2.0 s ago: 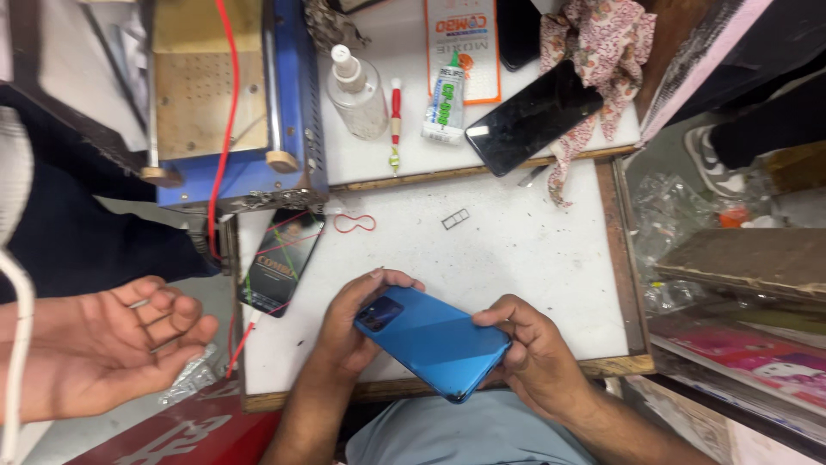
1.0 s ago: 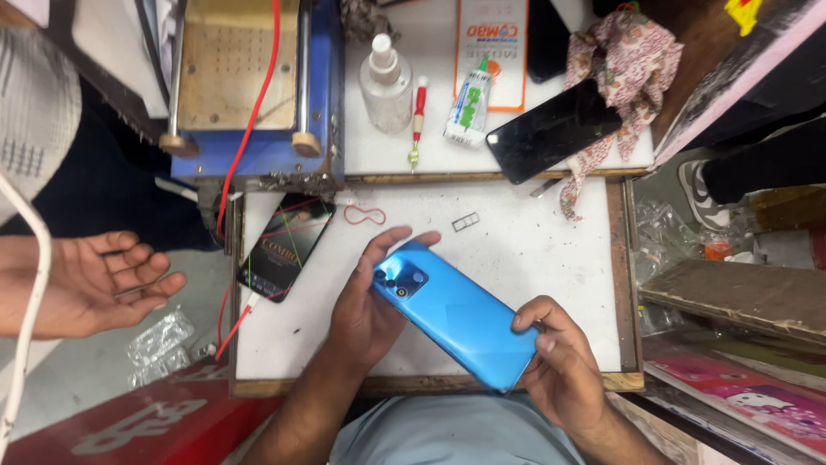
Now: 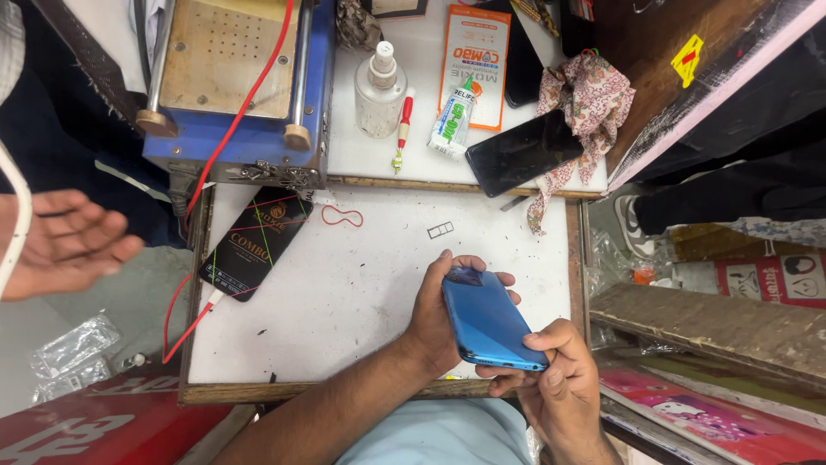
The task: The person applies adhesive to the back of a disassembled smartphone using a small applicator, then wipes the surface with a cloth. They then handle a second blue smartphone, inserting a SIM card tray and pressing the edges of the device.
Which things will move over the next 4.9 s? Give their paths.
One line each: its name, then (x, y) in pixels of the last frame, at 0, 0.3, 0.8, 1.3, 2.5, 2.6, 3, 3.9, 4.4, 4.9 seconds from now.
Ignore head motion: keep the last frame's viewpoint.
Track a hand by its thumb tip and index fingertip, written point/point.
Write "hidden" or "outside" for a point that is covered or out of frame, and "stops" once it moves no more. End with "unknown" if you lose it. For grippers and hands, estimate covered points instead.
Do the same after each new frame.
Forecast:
blue smartphone: (490, 320) (489, 323) (417, 303) (412, 292) (463, 330) (461, 333) (463, 329) (479, 330) stops
left hand: (445, 251)/(482, 271) (440, 250)/(478, 273) (361, 271)/(413, 220) (438, 332)/(378, 242) (446, 323)/(449, 295) (443, 313)/(449, 294) (444, 303)/(448, 297) (283, 154)/(279, 132) (286, 206)/(263, 203) (368, 273)/(373, 276)
right hand: (558, 367)/(529, 343) (556, 371)/(528, 351) (460, 350)/(452, 304) (451, 337)/(437, 312) (481, 303)/(457, 294) (479, 306)/(454, 294) (481, 304)/(460, 298) (494, 305)/(477, 296) stops

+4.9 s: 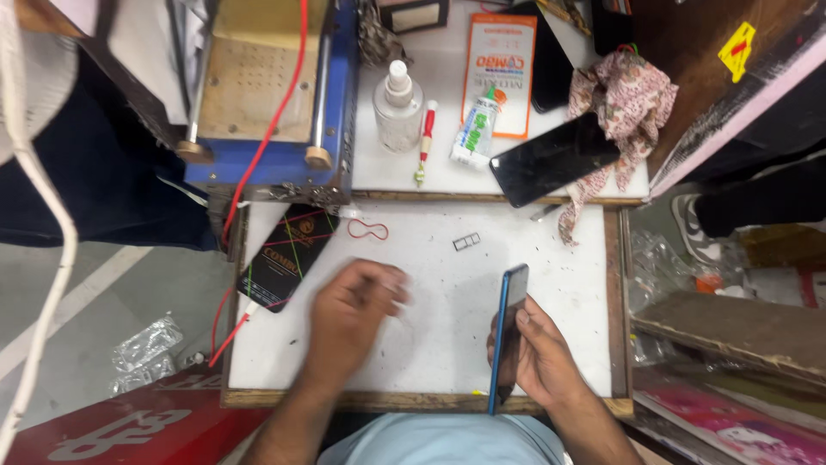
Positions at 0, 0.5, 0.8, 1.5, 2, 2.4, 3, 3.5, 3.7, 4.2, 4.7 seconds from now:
blue smartphone: (507, 337) (504, 339) (502, 334) (501, 336) (499, 352) (495, 351) (496, 343) (510, 330) (481, 335) (420, 324) (418, 326)
SIM tray with red SIM card: hidden hidden hidden hidden hidden hidden (443, 305) (400, 294) stops
small metal SIM ejector pin: hidden (485, 314) (428, 280) (293, 197) hidden hidden hidden hidden hidden hidden hidden
left hand: (393, 277)/(398, 280) (478, 311)/(479, 314) (482, 313)/(475, 310) (299, 213)/(283, 217) (453, 318)/(460, 312) (452, 320)/(450, 322) (432, 307)/(436, 301) (426, 350)/(418, 315) (432, 360)/(422, 337) (411, 319)/(380, 274) (433, 324)/(386, 274)
right hand: (521, 314)/(502, 301) (519, 313)/(496, 298) (516, 312)/(499, 297) (513, 317)/(499, 294) (503, 335)/(498, 325) (498, 336)/(495, 327) (501, 324)/(494, 319) (532, 328)/(517, 306) (514, 347)/(508, 323) (457, 377)/(451, 337) (469, 376)/(450, 342)

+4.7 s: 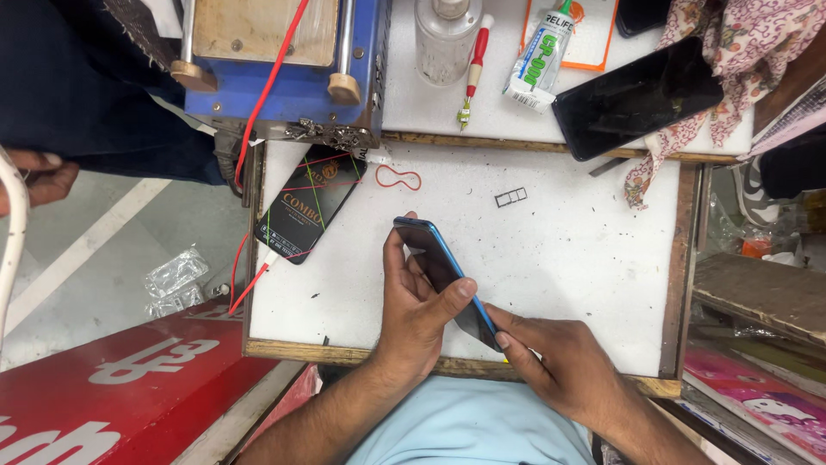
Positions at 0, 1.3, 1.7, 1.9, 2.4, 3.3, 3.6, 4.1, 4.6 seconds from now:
blue smartphone: (449, 283) (553, 301) (571, 296) (565, 294) (541, 297) (512, 319) (510, 316) (469, 280) (490, 273)
empty black SIM tray: (511, 196) (511, 196) (523, 184) (541, 159) (601, 78) stops
left hand: (469, 285)/(416, 220) (544, 314)/(530, 232) (497, 217)/(501, 207) (554, 168)/(558, 158) (552, 345)/(514, 235) (506, 336)/(549, 299) (514, 333)/(565, 313) (435, 249)/(421, 252) (494, 248)/(473, 246)
right hand: (501, 341)/(483, 301) (602, 312)/(587, 296) (628, 311)/(613, 292) (620, 310)/(605, 288) (578, 320)/(581, 295) (575, 360)/(551, 310) (577, 339)/(559, 306) (538, 317)/(524, 296) (534, 309)/(504, 266)

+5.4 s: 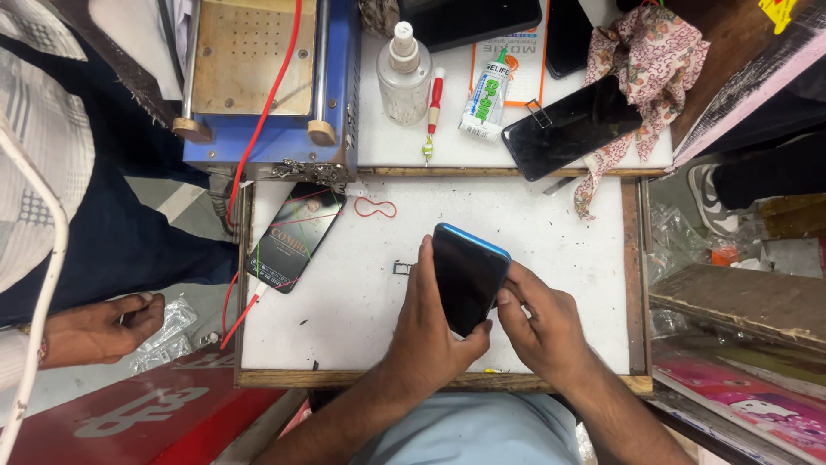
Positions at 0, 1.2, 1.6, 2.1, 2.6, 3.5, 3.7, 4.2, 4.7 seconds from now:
blue smartphone: (467, 278) (471, 303) (461, 294) (483, 279) (480, 289) (470, 288) (461, 289) (471, 265) (480, 245)
left hand: (486, 325)/(424, 238) (443, 324)/(465, 281) (433, 319)/(455, 269) (473, 320)/(472, 272) (427, 357)/(436, 316) (423, 358)/(430, 314) (426, 349)/(432, 301) (451, 311)/(458, 256) (460, 290)/(453, 248)
right hand: (501, 292)/(497, 259) (534, 318)/(510, 301) (531, 310)/(516, 296) (486, 303)/(546, 235) (465, 300)/(532, 227) (443, 339)/(516, 244) (438, 346)/(507, 249) (414, 362)/(493, 258) (419, 357)/(487, 273)

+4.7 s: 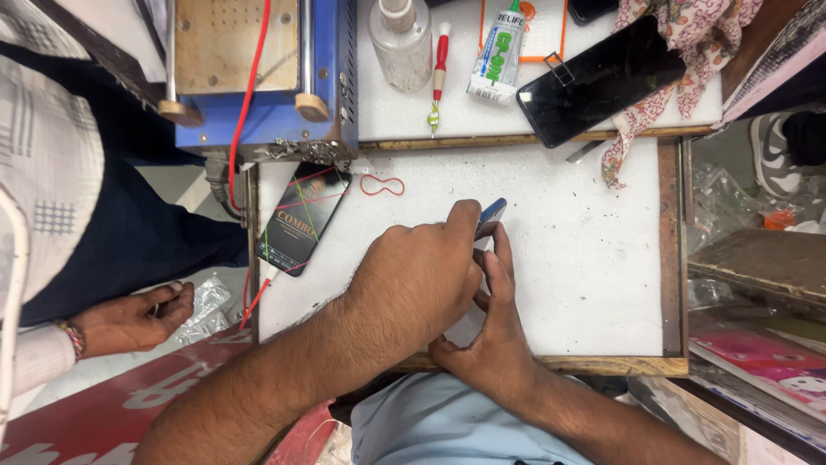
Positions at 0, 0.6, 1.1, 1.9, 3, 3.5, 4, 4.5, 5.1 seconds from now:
blue smartphone: (487, 222) (500, 222) (484, 261) (499, 278) (525, 260) (534, 299) (517, 301) (499, 294) (519, 308)
left hand: (464, 271)/(456, 226) (480, 285)/(458, 244) (486, 306)/(477, 217) (494, 332)/(489, 248) (521, 294)/(521, 242) (538, 372)/(501, 271) (514, 338)/(505, 252) (490, 314)/(494, 246) (446, 277)/(477, 286)
right hand: (424, 338)/(492, 253) (424, 342)/(473, 263) (460, 321)/(535, 233) (495, 320)/(546, 239) (473, 330)/(526, 269) (540, 341)/(570, 241) (521, 325)/(552, 224) (511, 316)/(543, 216) (561, 316)/(560, 228)

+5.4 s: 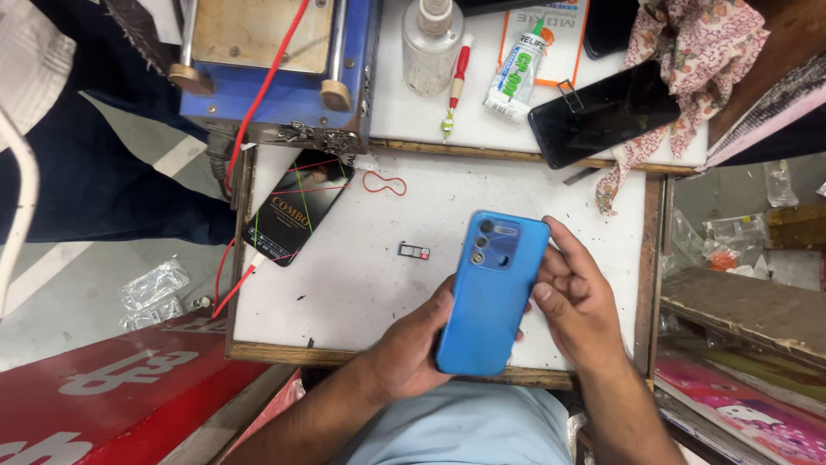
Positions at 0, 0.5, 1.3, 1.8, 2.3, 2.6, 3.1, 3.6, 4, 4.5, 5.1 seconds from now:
blue smartphone: (492, 294) (505, 291) (491, 277) (492, 273) (496, 281) (496, 278) (496, 280) (501, 283) (500, 277) (517, 282) (502, 270)
left hand: (443, 294)/(496, 276) (513, 361)/(488, 256) (505, 332)/(490, 266) (500, 317)/(501, 270) (497, 308)/(515, 283) (503, 314)/(518, 287) (493, 298)/(523, 292) (497, 298)/(526, 294) (492, 296)/(523, 290) (512, 356)/(511, 262) (496, 343)/(507, 248)
right hand: (534, 288)/(548, 222) (496, 328)/(524, 224) (539, 287)/(533, 256) (555, 282)/(539, 259) (569, 294)/(550, 275) (575, 292)/(555, 273) (572, 295)/(559, 283) (579, 296)/(554, 273) (574, 284)/(561, 278) (534, 317)/(546, 213) (522, 301)/(532, 204)

